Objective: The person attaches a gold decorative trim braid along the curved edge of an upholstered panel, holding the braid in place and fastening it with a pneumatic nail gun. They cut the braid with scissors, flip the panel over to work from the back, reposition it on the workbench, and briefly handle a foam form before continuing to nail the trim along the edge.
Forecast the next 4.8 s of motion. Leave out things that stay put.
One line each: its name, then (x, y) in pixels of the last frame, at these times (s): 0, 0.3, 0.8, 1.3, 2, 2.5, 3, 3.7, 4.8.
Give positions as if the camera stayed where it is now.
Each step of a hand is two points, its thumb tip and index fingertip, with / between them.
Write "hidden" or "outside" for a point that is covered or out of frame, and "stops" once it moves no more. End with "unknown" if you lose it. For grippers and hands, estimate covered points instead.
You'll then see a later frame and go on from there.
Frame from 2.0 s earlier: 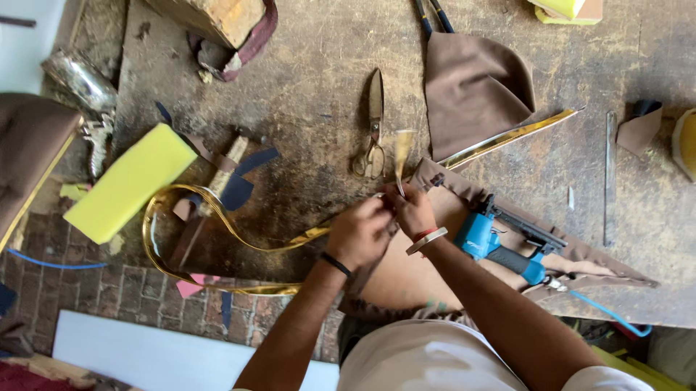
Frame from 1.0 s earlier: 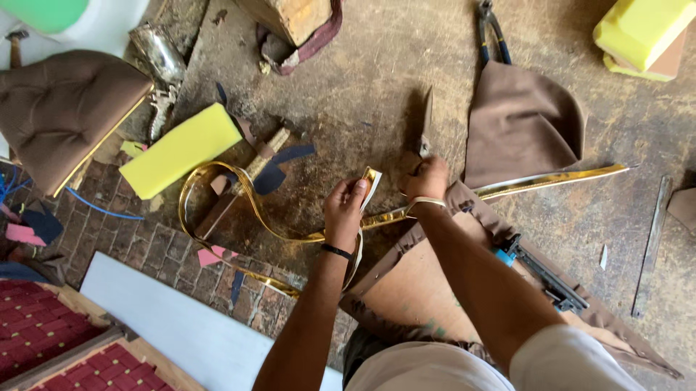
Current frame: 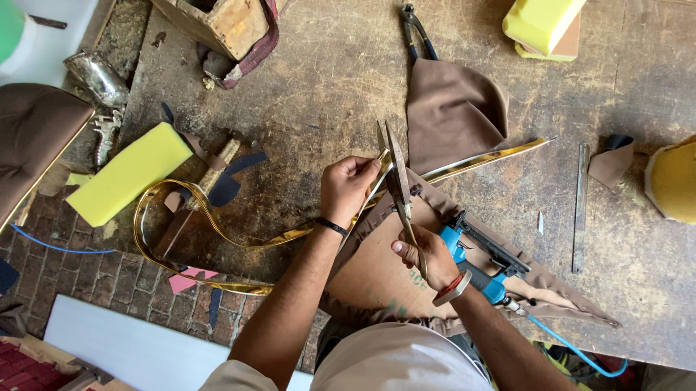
brass-handled scissors: (402, 201) (399, 204) (377, 139) (362, 111) stops
blue pneumatic nail gun: (478, 263) (478, 263) (478, 263) (478, 263) (469, 256) (454, 188) (432, 173) (418, 188) (371, 232)
left hand: (377, 164)/(376, 164) (373, 165)/(373, 167) (349, 185)/(354, 193) (372, 203)/(370, 203) (400, 188)/(393, 186) (403, 185)/(396, 188) (404, 185)/(399, 190) (370, 218)/(367, 223) (343, 243)/(339, 252)
right hand: (394, 244)/(401, 248) (391, 243)/(399, 256) (376, 160)/(377, 167) (414, 184)/(421, 177) (464, 285)/(480, 243) (450, 206)/(459, 208) (432, 188)/(441, 193) (419, 206)/(427, 211) (375, 247)/(386, 251)

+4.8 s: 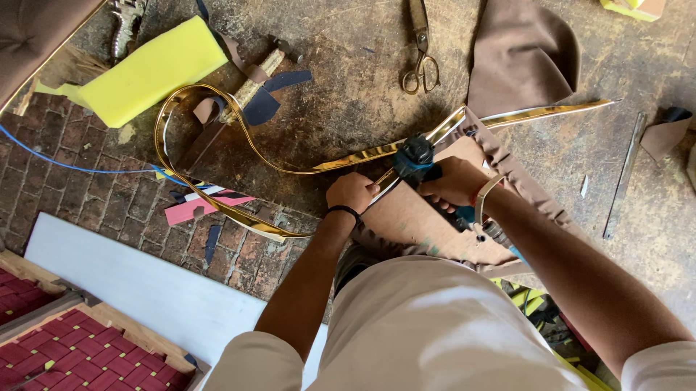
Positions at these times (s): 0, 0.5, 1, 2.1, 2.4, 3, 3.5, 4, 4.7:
blue pneumatic nail gun: (426, 172) (469, 187) (584, 177) (415, 89) (396, 55) (386, 60) (380, 53) (382, 52) (435, 138)
left hand: (376, 187)/(369, 195) (379, 177)/(374, 169) (489, 186)/(503, 127) outside outside outside outside (202, 41)/(204, 13) outside
right hand: (421, 190)/(430, 196) (448, 197)/(456, 200) (536, 166)/(522, 157) (434, 106)/(416, 108) (423, 84)/(402, 78) (414, 91)/(393, 85) (406, 96)/(384, 90) (410, 99)/(393, 90) (440, 174)/(425, 152)

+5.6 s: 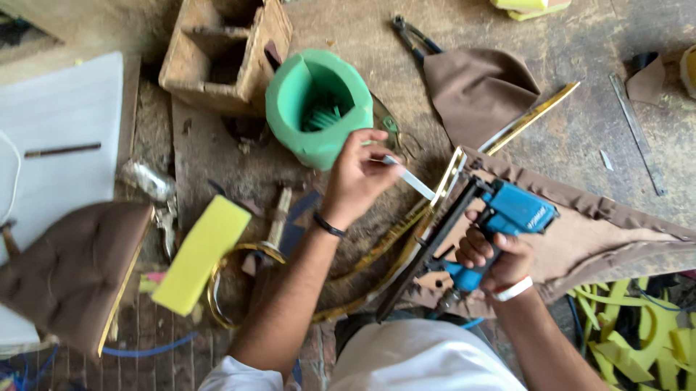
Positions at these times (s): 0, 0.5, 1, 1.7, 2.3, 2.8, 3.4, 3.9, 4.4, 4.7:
gold trim strip: (228, 254) (228, 254) (228, 254) (223, 255) (221, 253) (222, 249) (222, 250) (224, 249) (248, 259) (250, 257)
blue pneumatic nail gun: (495, 230) (581, 243) (572, 228) (487, 208) (461, 193) (445, 211) (435, 233) (449, 243) (572, 250) (593, 238)
wood-backed brown upholstered panel: (544, 244) (544, 244) (544, 244) (544, 244) (544, 244) (544, 244) (544, 244) (512, 207) (615, 230) (628, 222)
left hand: (398, 172)/(384, 142) (524, 234)/(504, 196) (472, 222)/(487, 232) (423, 212)/(420, 217) (425, 219)/(416, 223) (416, 237)/(405, 241) (409, 254)/(403, 253) (411, 274)/(406, 271) (476, 230)/(468, 216) (478, 209)/(474, 208)
right hand: (505, 237)/(473, 217) (580, 247)/(537, 224) (562, 230)/(526, 212) (480, 228)/(489, 219) (462, 207)/(471, 210) (451, 226)/(460, 224) (442, 248)/(453, 248) (453, 259)/(461, 260) (553, 260)/(563, 254) (578, 256)/(588, 251)

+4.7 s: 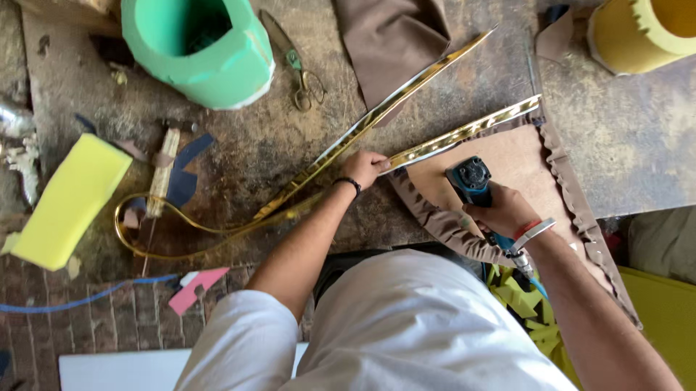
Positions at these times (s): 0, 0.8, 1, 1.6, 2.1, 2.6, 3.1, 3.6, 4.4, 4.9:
gold trim strip: (122, 206) (116, 220) (115, 219) (116, 220) (117, 219) (117, 219) (117, 219) (117, 223) (160, 274) (158, 277)
brass-handled scissors: (295, 63) (295, 63) (295, 63) (295, 63) (295, 63) (291, 64) (391, 135) (443, 214) (403, 174) (405, 178)
blue pneumatic nail gun: (478, 193) (422, 157) (414, 156) (447, 155) (495, 163) (498, 171) stops
left hand: (390, 163)/(387, 162) (390, 167)/(387, 176) (388, 168)/(389, 174) (385, 170)/(386, 178) (361, 135)/(361, 131) (314, 77)/(316, 80) (408, 167)/(406, 172) (367, 163)/(363, 172) (358, 162)/(352, 170) (359, 162)/(354, 170)
right hand: (467, 210)/(478, 206) (417, 179)/(428, 185) (410, 179)/(422, 185) (439, 174)/(445, 170) (480, 186)/(494, 156) (475, 180)/(476, 168) (408, 178)/(397, 184) (471, 231)/(464, 256) (415, 194)/(426, 209) (415, 199)/(419, 224)

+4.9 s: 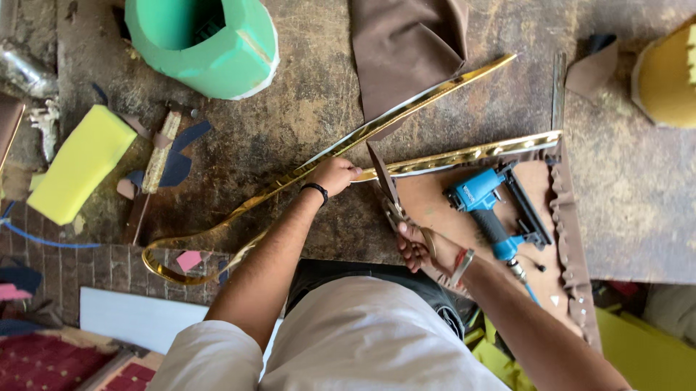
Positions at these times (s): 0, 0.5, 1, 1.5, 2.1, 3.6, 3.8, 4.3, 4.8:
gold trim strip: (146, 254) (309, 229) (289, 232) (286, 231) (322, 224) (146, 253) (146, 253) (146, 253) (146, 270)
brass-handled scissors: (393, 204) (368, 219) (360, 222) (361, 250) (384, 258) (391, 185) (371, 117) (341, 82) (341, 82)
wood-backed brown upholstered panel: (506, 223) (506, 223) (506, 223) (506, 223) (506, 223) (506, 223) (506, 223) (506, 223) (498, 253)
left hand: (360, 171)/(355, 177) (373, 186)/(368, 187) (375, 190)/(369, 188) (369, 183)/(373, 175) (378, 179)/(381, 178) (319, 147)/(317, 145) (282, 163)/(280, 159) (270, 217)/(275, 211) (380, 181)/(366, 161)
right hand: (403, 224)/(405, 249) (359, 236)/(351, 251) (351, 233)/(342, 248) (364, 268)/(348, 284) (384, 286)/(378, 305) (383, 202)/(391, 222) (366, 136)/(372, 144) (416, 137)/(417, 128) (476, 241)/(506, 210)

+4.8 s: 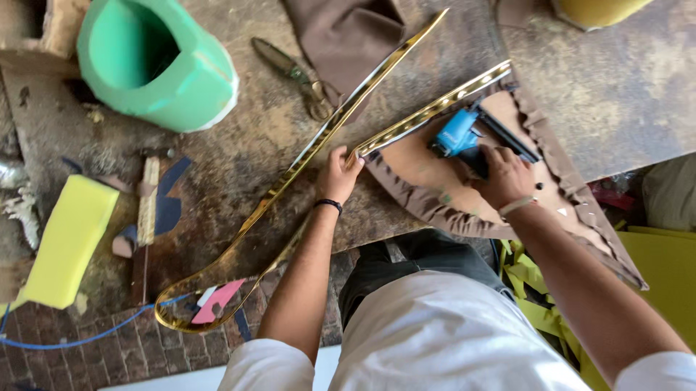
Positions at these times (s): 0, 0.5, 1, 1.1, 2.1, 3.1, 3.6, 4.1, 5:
gold trim strip: (160, 306) (278, 264) (370, 235) (475, 32) (383, 137) (375, 162) (373, 168) (371, 178) (384, 132)
blue pneumatic nail gun: (476, 141) (512, 118) outside outside (577, 138) (589, 32) (572, 35) (550, 40) (496, 56)
wood-backed brown upholstered panel: (489, 174) (508, 152) (565, 48) (544, 97) (480, 203) (464, 211) stops
left hand: (362, 159)/(343, 146) (391, 144)/(371, 137) outside outside (507, 87)/(497, 96) (486, 111)/(479, 115) (464, 118)/(455, 127) (447, 125)/(443, 125) (420, 145)/(415, 143)
right hand: (468, 184)/(484, 146) (482, 159)/(482, 131) (621, 121)/(627, 111) (622, 134)/(630, 125) (543, 193)/(549, 174) (549, 100)/(562, 111) (534, 102)/(550, 112) (517, 107)/(533, 118) (479, 120)/(494, 126)

